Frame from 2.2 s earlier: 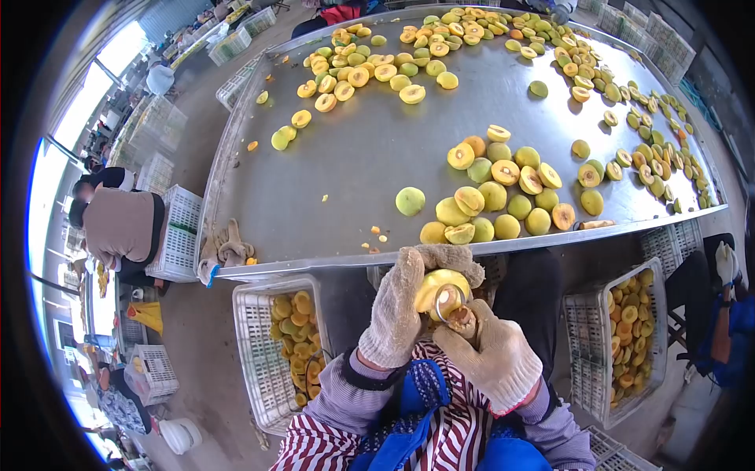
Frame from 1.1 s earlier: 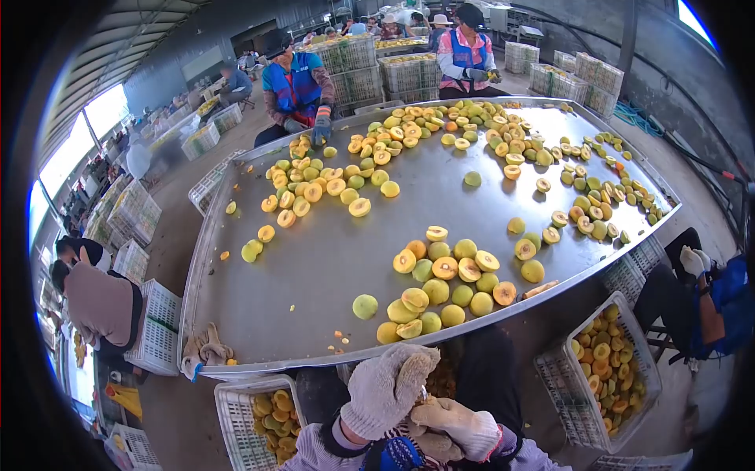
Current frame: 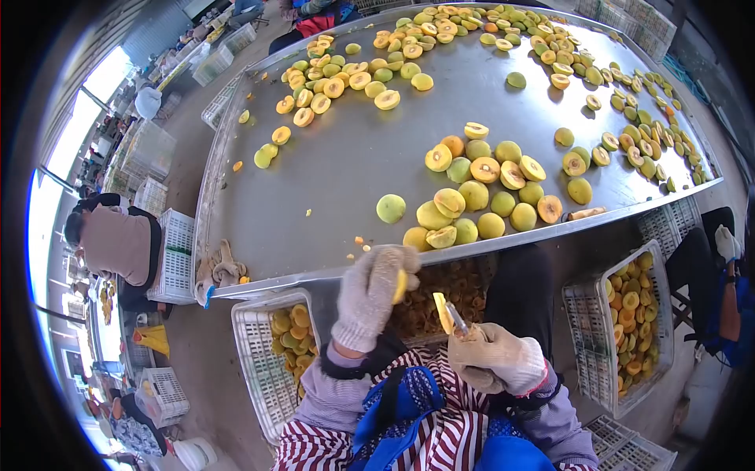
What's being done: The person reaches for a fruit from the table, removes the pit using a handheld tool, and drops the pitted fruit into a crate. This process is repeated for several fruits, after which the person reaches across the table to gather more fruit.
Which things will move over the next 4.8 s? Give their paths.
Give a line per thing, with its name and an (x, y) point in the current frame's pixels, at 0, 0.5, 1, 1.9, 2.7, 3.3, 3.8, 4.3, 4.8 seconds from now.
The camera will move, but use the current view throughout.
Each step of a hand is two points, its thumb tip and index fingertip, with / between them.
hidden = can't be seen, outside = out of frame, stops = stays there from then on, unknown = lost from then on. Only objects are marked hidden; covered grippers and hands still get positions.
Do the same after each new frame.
metal loop pitting tool with wooden handle: (460, 326) (451, 309) (456, 301) (477, 307) (475, 324) (491, 323) (478, 347) (484, 308) (507, 299)
green-skinned peach half: (390, 208) (398, 207) (434, 271) (439, 279) (471, 285) (482, 308) (492, 328) hidden hidden
left hand: (391, 253)/(409, 256) (406, 219)/(402, 198) (417, 234)/(451, 243) (408, 260)/(445, 240) (469, 292)/(476, 262) (504, 323)/(511, 285) (468, 295)/(505, 301) (346, 285)/(336, 263) (477, 212)/(480, 201)
right hand: (449, 351)/(457, 368) (439, 328)/(449, 333) (437, 324)/(450, 313) (450, 324)/(460, 316) (452, 338)/(447, 344) (473, 350)/(475, 369) (472, 376)/(459, 381) (476, 328)/(485, 342) (502, 313)/(508, 331)

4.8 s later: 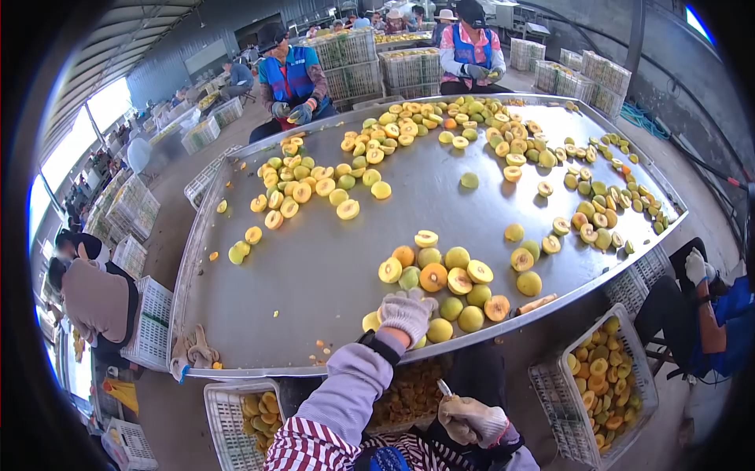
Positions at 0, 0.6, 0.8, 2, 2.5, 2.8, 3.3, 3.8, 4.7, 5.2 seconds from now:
metal loop pitting tool with wooden handle: (448, 396) (421, 402) (407, 408) (411, 427) (406, 426) (406, 428) (413, 424) (419, 422) (417, 457) (403, 463)
large yellow peach half: (383, 320) (359, 329) (369, 385) (385, 417) (379, 414) (383, 418) (396, 411) (396, 415) (401, 439) (395, 433)
left hand: (425, 318)/(428, 307) (347, 325)/(363, 300) (347, 364)/(380, 347) (384, 427)/(388, 379) (344, 397)/(398, 369) (353, 397)/(404, 382) (389, 388)/(399, 385) (389, 403)/(413, 377) (417, 443)/(426, 417) (388, 410)/(426, 405)
right hand: (443, 408)/(451, 422) (406, 419)/(410, 423) (387, 428)/(399, 418) (386, 446)/(389, 450) (391, 439)/(402, 431) (391, 441)/(406, 434) (400, 439)/(408, 428) (399, 439)/(403, 431) (412, 470)/outside outside

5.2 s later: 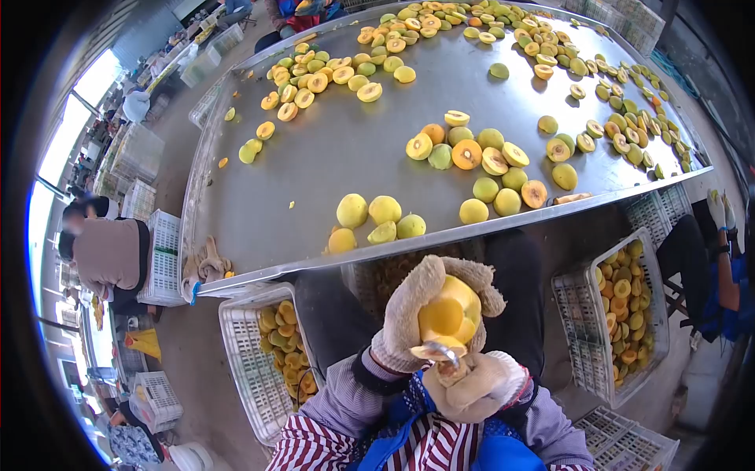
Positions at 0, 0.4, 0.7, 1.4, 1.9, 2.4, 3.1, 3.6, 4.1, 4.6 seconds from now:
metal loop pitting tool with wooden handle: (449, 364) (446, 322) (435, 313) (440, 300) (448, 315) (466, 321) (463, 339) (460, 347) (464, 342) (442, 348)
yellow peach half: (352, 211) (352, 211) (357, 203) (411, 272) (439, 285) (461, 282) (478, 298) (452, 298) (430, 298) (407, 298)
left hand: (442, 277)/(483, 277) (288, 272)/(274, 253) (364, 211)/(357, 187) (382, 251)/(417, 233) (422, 265)/(431, 241) (456, 292)/(454, 257) (473, 304)/(481, 273) (476, 321)/(484, 289) (481, 300)/(487, 275) (381, 251)/(423, 252)
right hand: (439, 390)/(434, 397) (434, 342)/(443, 346) (422, 332)/(434, 331) (422, 322)/(433, 312) (424, 332)/(433, 322) (435, 327)/(436, 338) (454, 357)/(444, 368) (467, 369)/(440, 372) (462, 364)/(441, 365) (445, 378)/(436, 383)

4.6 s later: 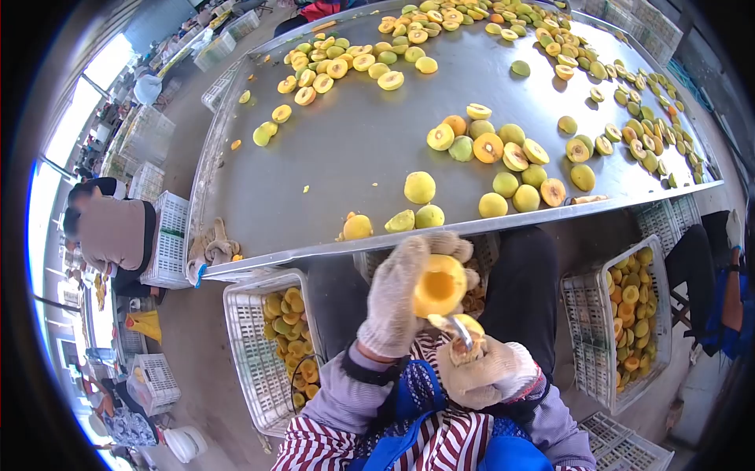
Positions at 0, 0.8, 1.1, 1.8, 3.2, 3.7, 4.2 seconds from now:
metal loop pitting tool with wooden handle: (465, 341) (465, 300) (469, 275) (489, 261) (496, 287) (504, 298) (495, 289)
small yellow-green peach half: (400, 221) (420, 206) (399, 252) (369, 113) stops
yellow peach half: (419, 187) (419, 187) (419, 187) (427, 189) (486, 251) (488, 291) (480, 244)
left hand: (410, 236)/(450, 240) (413, 199)/(429, 191) (408, 254)/(413, 231) (424, 200)/(433, 178) (469, 225)/(496, 212) (510, 240)/(515, 235) (492, 241)/(489, 217)
right hand: (467, 373)/(456, 378) (453, 321)/(467, 312) (452, 297)/(465, 285) (475, 275)/(478, 273) (469, 311)/(474, 294) (478, 317)/(475, 324) (466, 304)/(469, 316)

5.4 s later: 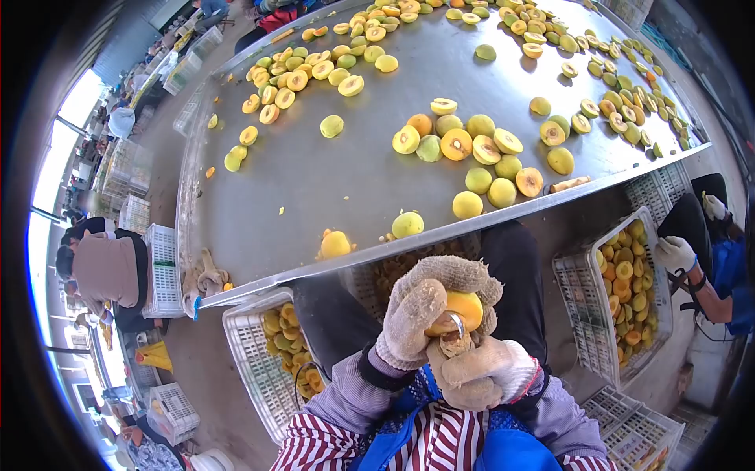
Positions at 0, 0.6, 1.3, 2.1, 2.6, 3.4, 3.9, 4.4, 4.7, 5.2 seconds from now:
metal loop pitting tool with wooden handle: (455, 337) (444, 321) (422, 316) (429, 333) (434, 316) (425, 331) (441, 336) (452, 334) (455, 352) (446, 368)
yellow peach half: (457, 312) (264, 294) hidden hidden hidden hidden hidden hidden hidden hidden
orange-yellow peach half: (335, 244) (335, 244) (325, 218) (356, 325) (352, 293) (391, 325) (414, 335) (449, 315) (464, 338) (428, 322)
left hand: (432, 290)/(471, 273) (257, 279)/(256, 270) (311, 215)/(334, 186) (386, 313)/(405, 313) (336, 262)/(373, 252) (346, 292)/(428, 275) (401, 273)/(469, 286) (438, 294)/(451, 278) (458, 303)/(471, 299) (401, 261)/(453, 279)
right hand: (458, 366)/(436, 364) (428, 355)/(433, 359) (417, 334)/(427, 318) (416, 345)/(434, 333) (425, 333)/(442, 324) (412, 347)/(430, 335) (424, 359)/(437, 336) (421, 360)/(427, 355) (435, 387)/(435, 380) (443, 405)/(429, 402)

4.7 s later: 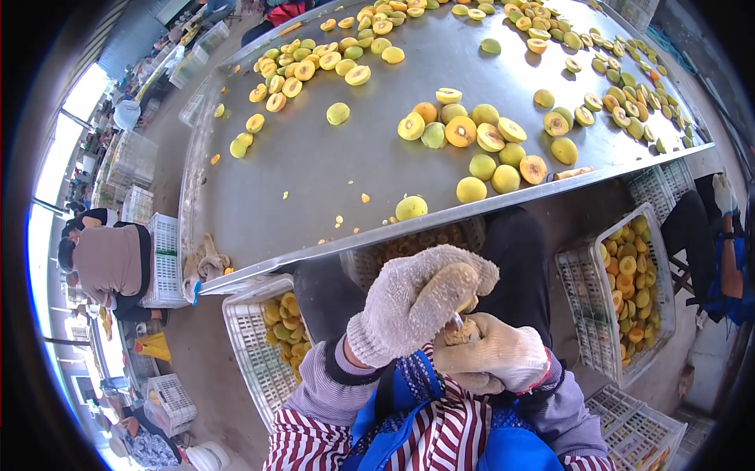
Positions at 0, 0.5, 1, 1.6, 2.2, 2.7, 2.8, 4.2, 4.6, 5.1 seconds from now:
metal loop pitting tool with wooden handle: (459, 329) (450, 344) (464, 274) (474, 264) (464, 266) (460, 261) (460, 262) (447, 270) (445, 274) (451, 280)
orange-yellow peach half: (470, 304) (434, 288) hidden hidden hidden hidden hidden hidden hidden hidden
bunch of peach halves: (475, 142) (475, 142) (475, 142) (485, 133) (440, 136) (409, 167) (398, 175) (387, 175) (372, 181) (308, 224)
orange-yellow peach half: hidden hidden hidden hidden hidden hidden hidden (389, 160) (370, 178) (405, 260)
left hand: (463, 267)/(476, 269) (405, 228)/(457, 249) (342, 263)/(332, 224) (542, 171)/(535, 143) (501, 139)/(497, 131) (454, 167)/(469, 141) (442, 185)/(461, 159) (387, 162)/(392, 144) (369, 183)/(363, 158) (406, 255)/(411, 236)
right hand: (437, 364)/(438, 359) (446, 383)/(430, 381) (459, 297)/(476, 300) (474, 288)/(486, 297) (464, 287)/(478, 297) (462, 285)/(468, 295) (460, 286)/(473, 294) (444, 292)/(453, 303) (445, 290)/(452, 306) (439, 293)/(440, 298)

